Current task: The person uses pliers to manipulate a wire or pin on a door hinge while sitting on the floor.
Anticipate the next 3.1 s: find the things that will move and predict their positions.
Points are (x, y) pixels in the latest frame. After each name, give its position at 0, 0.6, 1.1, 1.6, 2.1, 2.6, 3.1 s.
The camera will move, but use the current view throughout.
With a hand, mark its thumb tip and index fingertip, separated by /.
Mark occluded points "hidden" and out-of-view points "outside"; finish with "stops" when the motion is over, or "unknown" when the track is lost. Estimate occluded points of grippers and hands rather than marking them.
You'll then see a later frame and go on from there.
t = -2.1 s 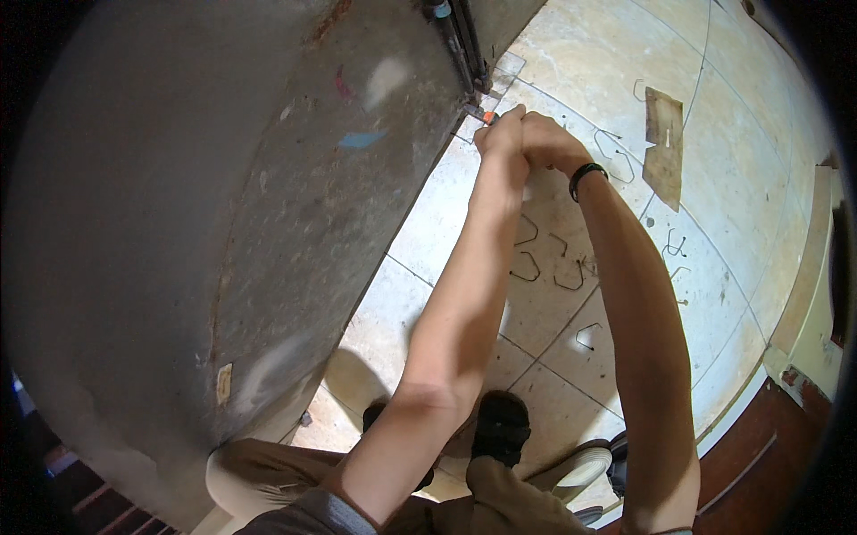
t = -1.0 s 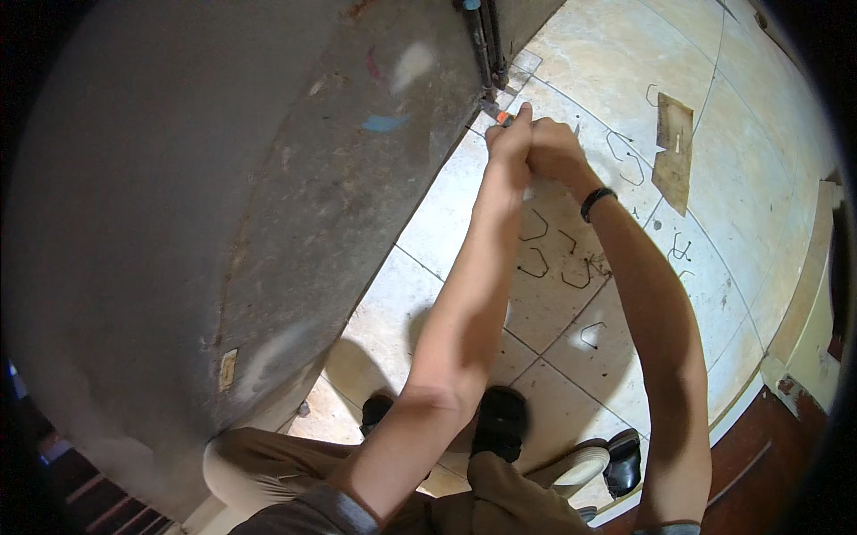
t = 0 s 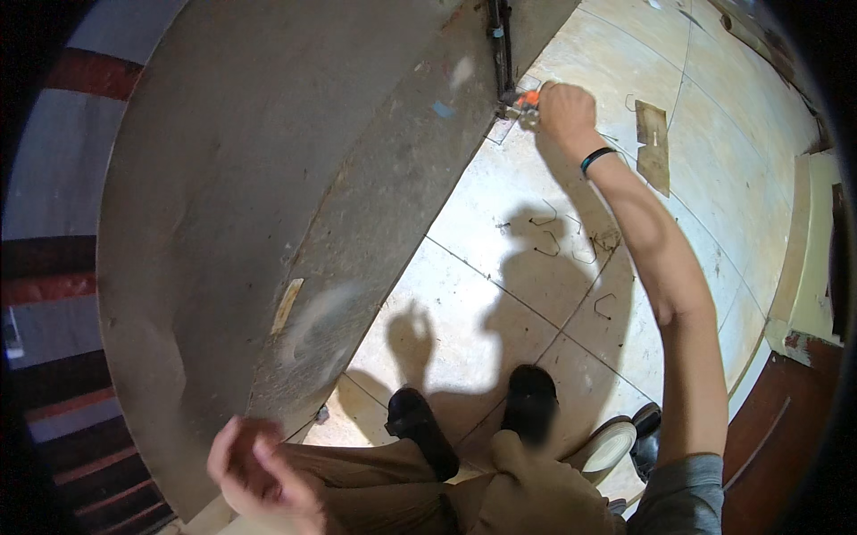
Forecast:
orange and grey pliers: (529, 100) (489, 162) (480, 149) (482, 145) (503, 133) (486, 142) (488, 127)
left hand: (247, 444)/(223, 422) (170, 450)/(121, 466) (204, 452)/(137, 457) (207, 455)/(142, 457) (207, 454)/(141, 452) stops
right hand: (544, 104)/(552, 104) (486, 157)/(485, 167) (472, 140)/(474, 145) (475, 139)/(476, 143) (500, 150)/(515, 145) (484, 149)/(483, 157) (475, 143)/(497, 142)

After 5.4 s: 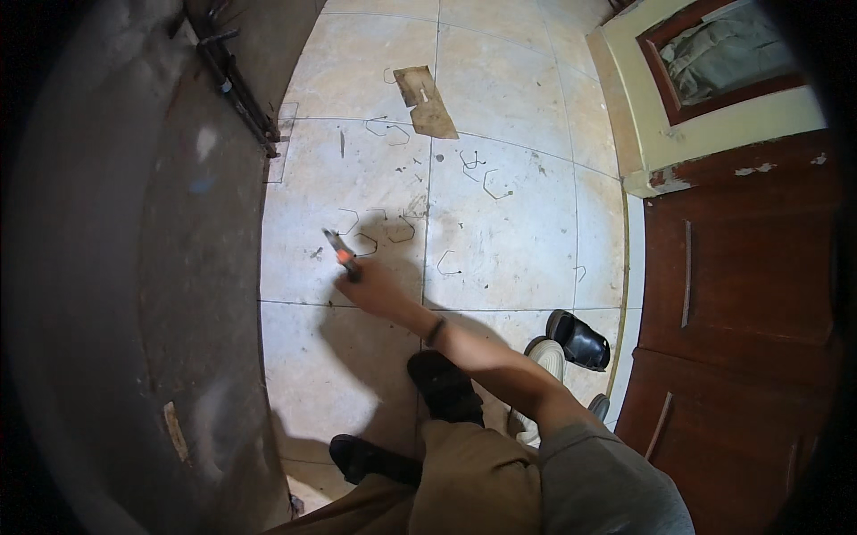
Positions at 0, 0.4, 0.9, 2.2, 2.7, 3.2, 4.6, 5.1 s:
orange and grey pliers: (344, 257) (470, 214) (539, 74) (507, 77) (497, 88) (312, 183) (273, 190) (271, 188)
right hand: (338, 283)/(345, 274) (458, 226)/(461, 237) (525, 88)/(533, 80) (514, 84)/(516, 72) (502, 99)/(498, 86) (311, 193)/(309, 196) (267, 188)/(266, 193) (267, 185)/(265, 187)

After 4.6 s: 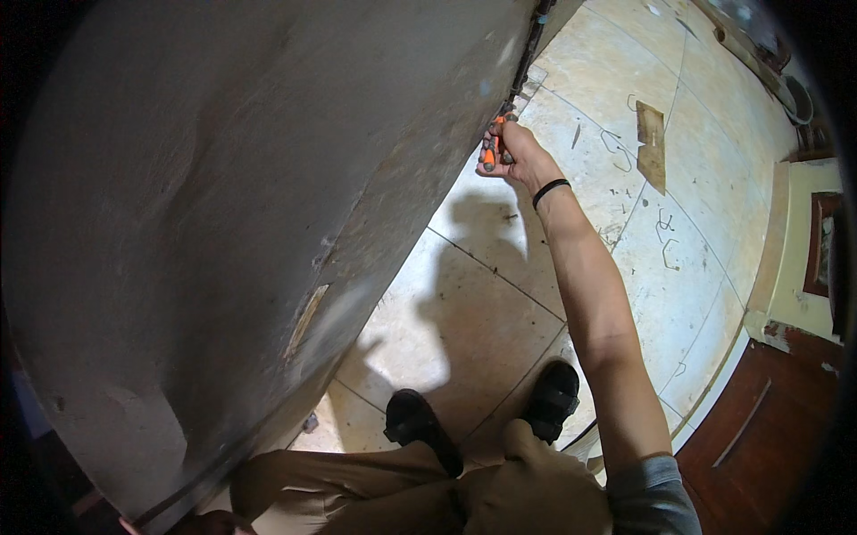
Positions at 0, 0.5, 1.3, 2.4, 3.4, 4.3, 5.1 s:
orange and grey pliers: (498, 135) (500, 133) (525, 278) (431, 444) (316, 439) (315, 438) (320, 419)
right hand: (493, 129)/(490, 133) (497, 127)/(495, 128) (531, 292)/(513, 293) (439, 461)/(445, 454) (313, 454)/(309, 445) (312, 438)/(310, 435) (315, 433)/(326, 430)

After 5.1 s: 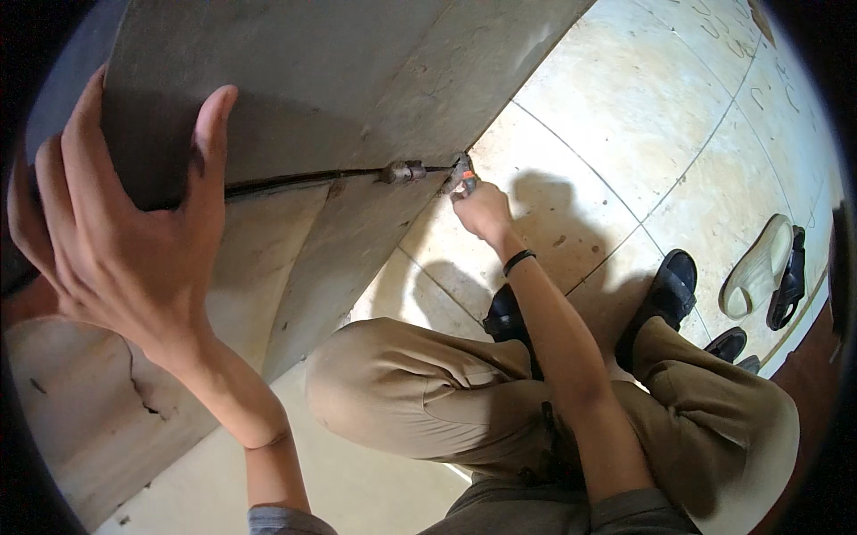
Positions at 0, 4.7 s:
left hand: (193, 108)/(111, 76) (175, 117)/(98, 95)

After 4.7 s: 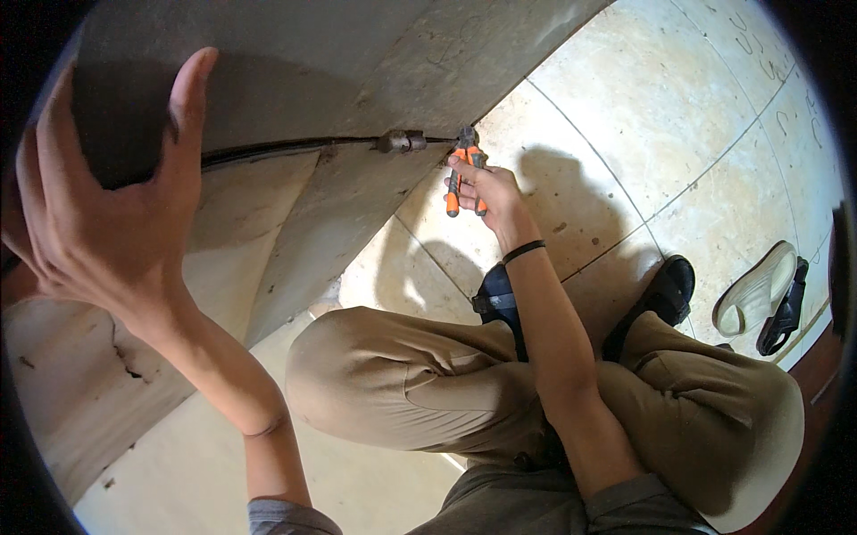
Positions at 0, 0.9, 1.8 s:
left hand: (161, 82)/(82, 69) (120, 93)/(102, 140) (488, 193)/(432, 191)

